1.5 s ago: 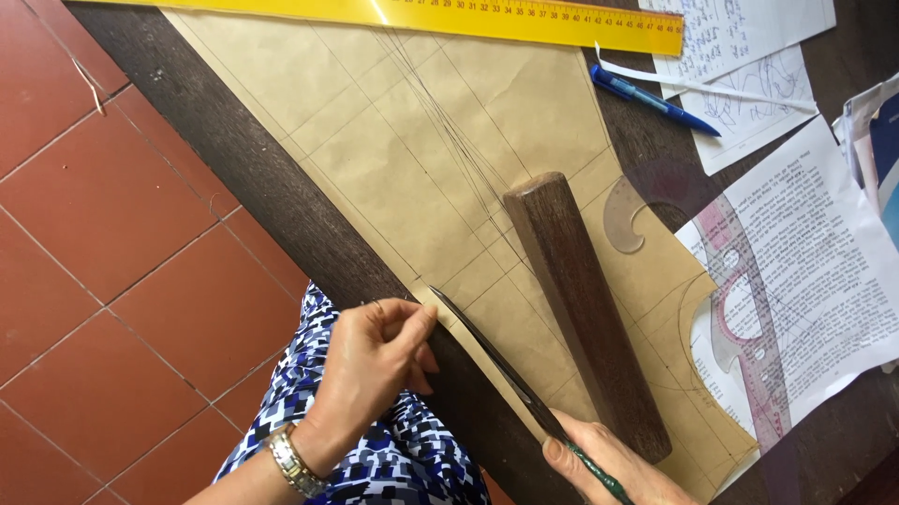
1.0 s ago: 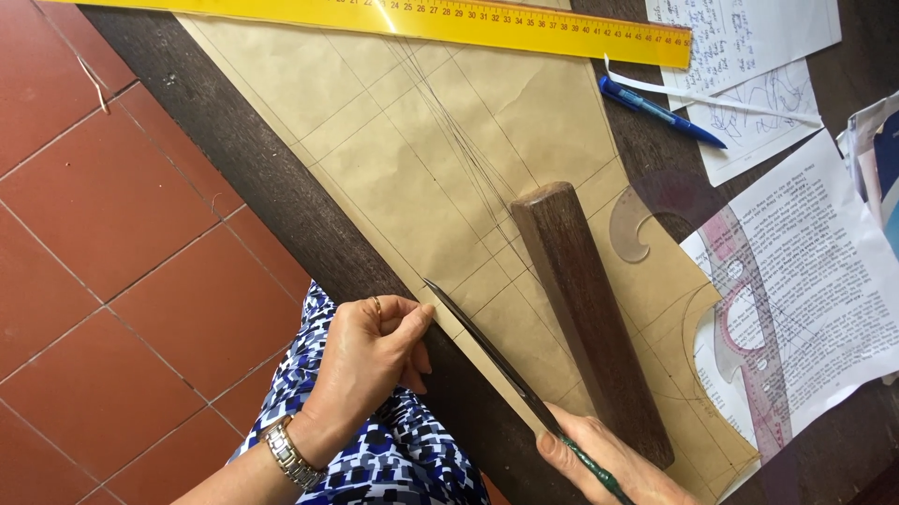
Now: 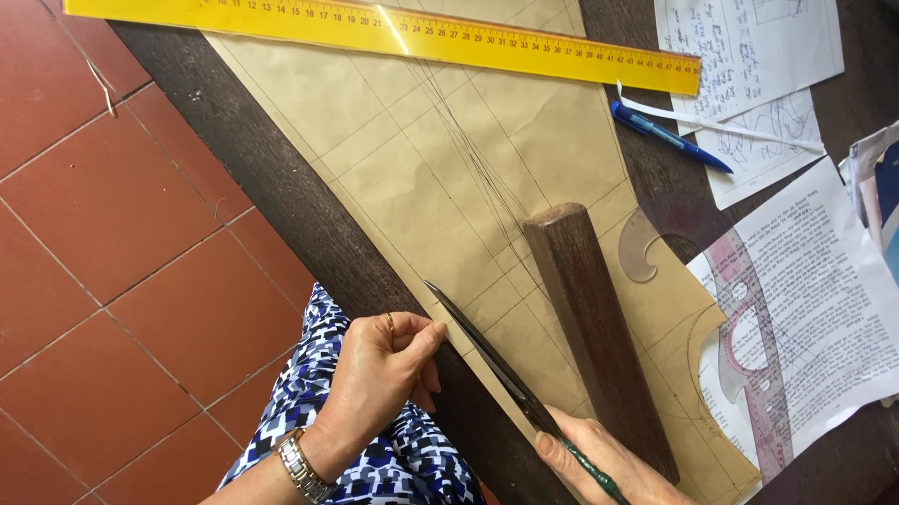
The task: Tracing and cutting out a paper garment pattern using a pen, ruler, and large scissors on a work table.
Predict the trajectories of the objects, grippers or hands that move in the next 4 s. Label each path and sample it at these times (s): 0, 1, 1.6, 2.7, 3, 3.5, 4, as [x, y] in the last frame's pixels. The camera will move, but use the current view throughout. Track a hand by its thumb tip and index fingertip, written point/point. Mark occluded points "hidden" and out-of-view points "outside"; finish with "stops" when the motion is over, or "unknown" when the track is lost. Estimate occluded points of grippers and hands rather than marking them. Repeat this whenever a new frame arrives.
large scissors with green handles: [525, 398] [503, 374] [491, 360] [480, 349] [477, 346] [468, 328] [464, 322]
thin strip of brown pattern paper: [486, 376] [470, 357] [465, 354] [433, 319] [431, 318] [427, 309] [423, 303]
left hand: [446, 323]/[447, 358] [448, 325]/[445, 360] [447, 326]/[446, 361] [376, 244]/[381, 273] stops
right hand: [543, 442]/[537, 404] [517, 416]/[483, 395] [498, 394]/[471, 367] [487, 386]/[466, 380] [484, 385]/[460, 373] [473, 367]/[453, 346] [465, 357]/[452, 347]

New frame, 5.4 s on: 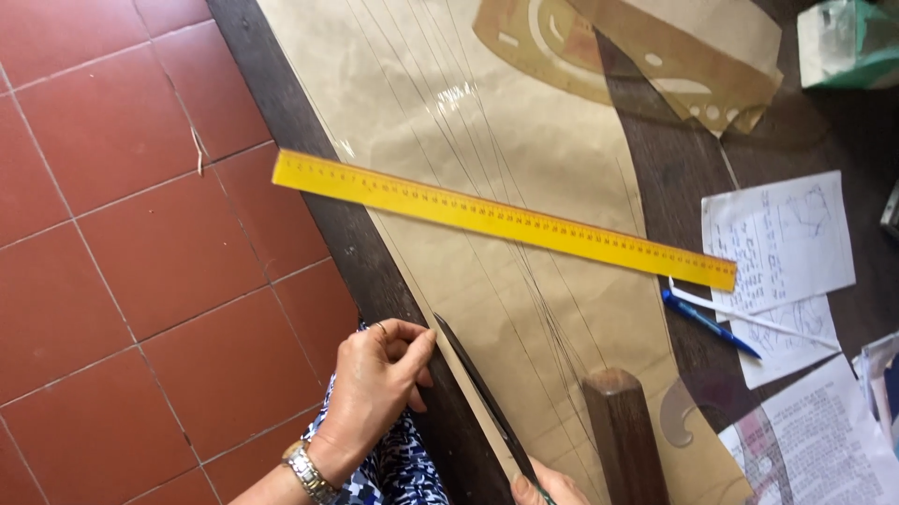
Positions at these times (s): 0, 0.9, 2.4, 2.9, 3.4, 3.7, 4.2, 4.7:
large scissors with green handles: [503, 424] [498, 421] hidden hidden [485, 403] [485, 402] [482, 387] [479, 382]
long yellow ruler: [510, 223] [510, 223] [511, 226] [524, 215] [540, 151] stops
thin strip of brown pattern paper: [479, 411] [479, 401] [456, 355] [456, 355] [456, 355] [463, 373] [453, 351] [449, 346]
left hand: [437, 332]/[436, 354] [429, 331]/[433, 352] [287, 203]/[290, 141] [291, 136]/[306, 95] [402, 274]/[385, 309] [409, 280]/[405, 304] [397, 279]/[405, 297] [398, 278]/[405, 296]
right hand: [510, 467]/[499, 443] [509, 463]/[492, 475] unknown

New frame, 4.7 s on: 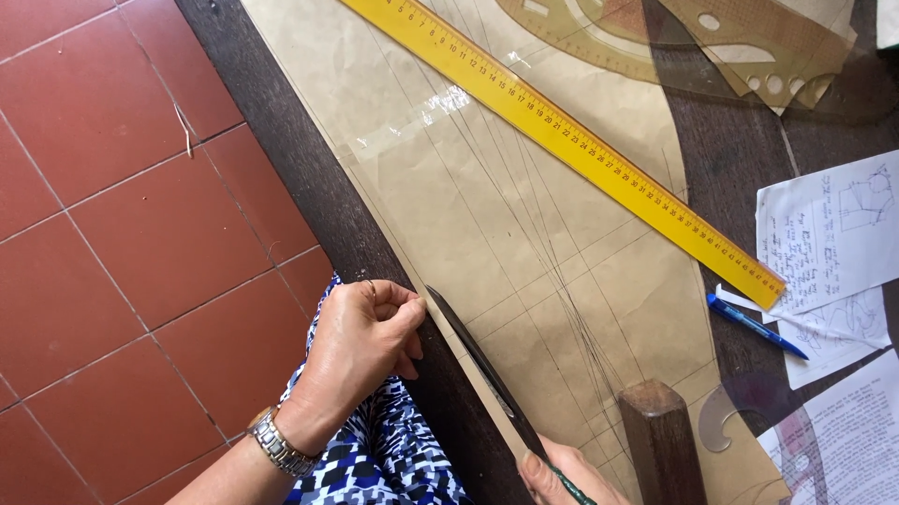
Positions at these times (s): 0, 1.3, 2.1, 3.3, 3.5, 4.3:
large scissors with green handles: [507, 401] [501, 385] [496, 371] [485, 357] [484, 355] [475, 341]
thin strip of brown pattern paper: [480, 389] [472, 366] [468, 356] [450, 332] [448, 330] [439, 317]
left hand: [418, 308]/[427, 327] [401, 276]/[410, 300] [406, 272]/[408, 301] [380, 224]/[382, 246] stops
right hand: [523, 455]/[491, 458] [519, 438]/[483, 404] [512, 419]/[480, 433] [508, 409]/[513, 438] [505, 406]/[514, 436] [491, 384]/[500, 423]

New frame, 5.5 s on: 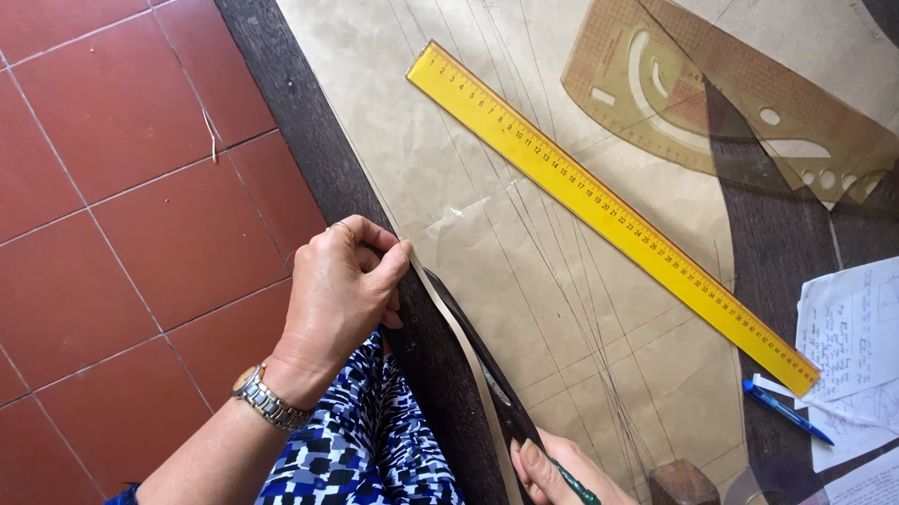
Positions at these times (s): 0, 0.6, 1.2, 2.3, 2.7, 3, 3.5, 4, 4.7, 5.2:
large scissors with green handles: [503, 391] [499, 383] [492, 366] [483, 348] [483, 355] [478, 342] [476, 341] [465, 317] [466, 317] [458, 300]
thin strip of brown pattern paper: [479, 376] [455, 364] [454, 344] [450, 330] [441, 325] [439, 311] [432, 306] [437, 291] [420, 281] [424, 276]
left hand: [403, 248]/[402, 266] [404, 224]/[391, 249] [399, 211]/[387, 232] [386, 214]/[378, 232] [380, 182]/[367, 206] [371, 167]/[360, 185] [366, 166]/[359, 186] [364, 157]/[352, 184] [358, 144]/[346, 171] [354, 144]/[347, 169]
right hand: [519, 441]/[523, 472] [527, 443]/[520, 471] [512, 422]/[516, 454] [502, 399]/[510, 439] [500, 402]/[509, 439] [492, 389]/[498, 430] [490, 393]/[503, 428] [481, 367]/[490, 409] [474, 366]/[477, 400] [474, 348]/[488, 393]

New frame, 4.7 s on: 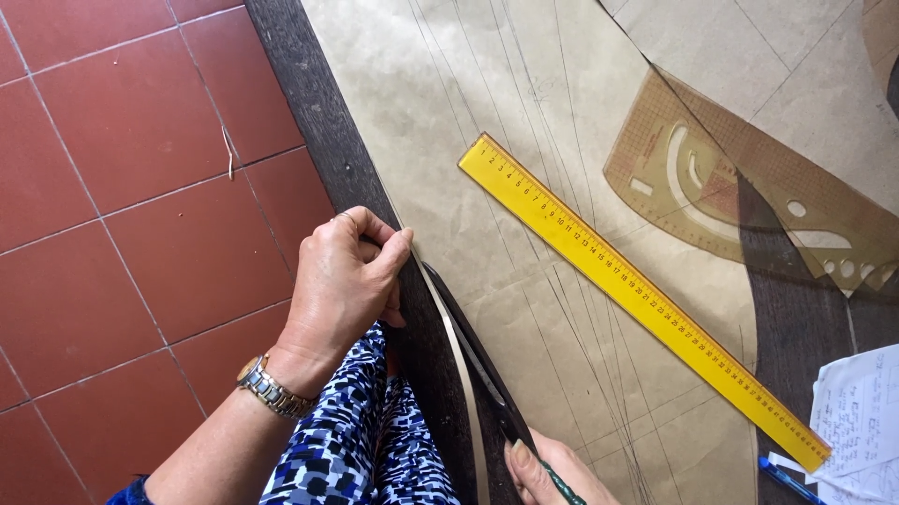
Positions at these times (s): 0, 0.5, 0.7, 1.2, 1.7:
large scissors with green handles: [496, 389] [489, 373] [489, 374] [479, 358] [478, 359]
thin strip of brown pattern paper: [465, 373] [470, 369] [456, 366] [430, 312] [428, 306]
left hand: [410, 233]/[398, 262] [406, 234]/[399, 260] [407, 232]/[397, 260] [382, 186]/[372, 207] [384, 187]/[371, 209]
right hand: [507, 446]/[504, 472] [508, 430]/[516, 469] [505, 429]/[520, 471] [498, 411]/[502, 454] [498, 411]/[494, 454]

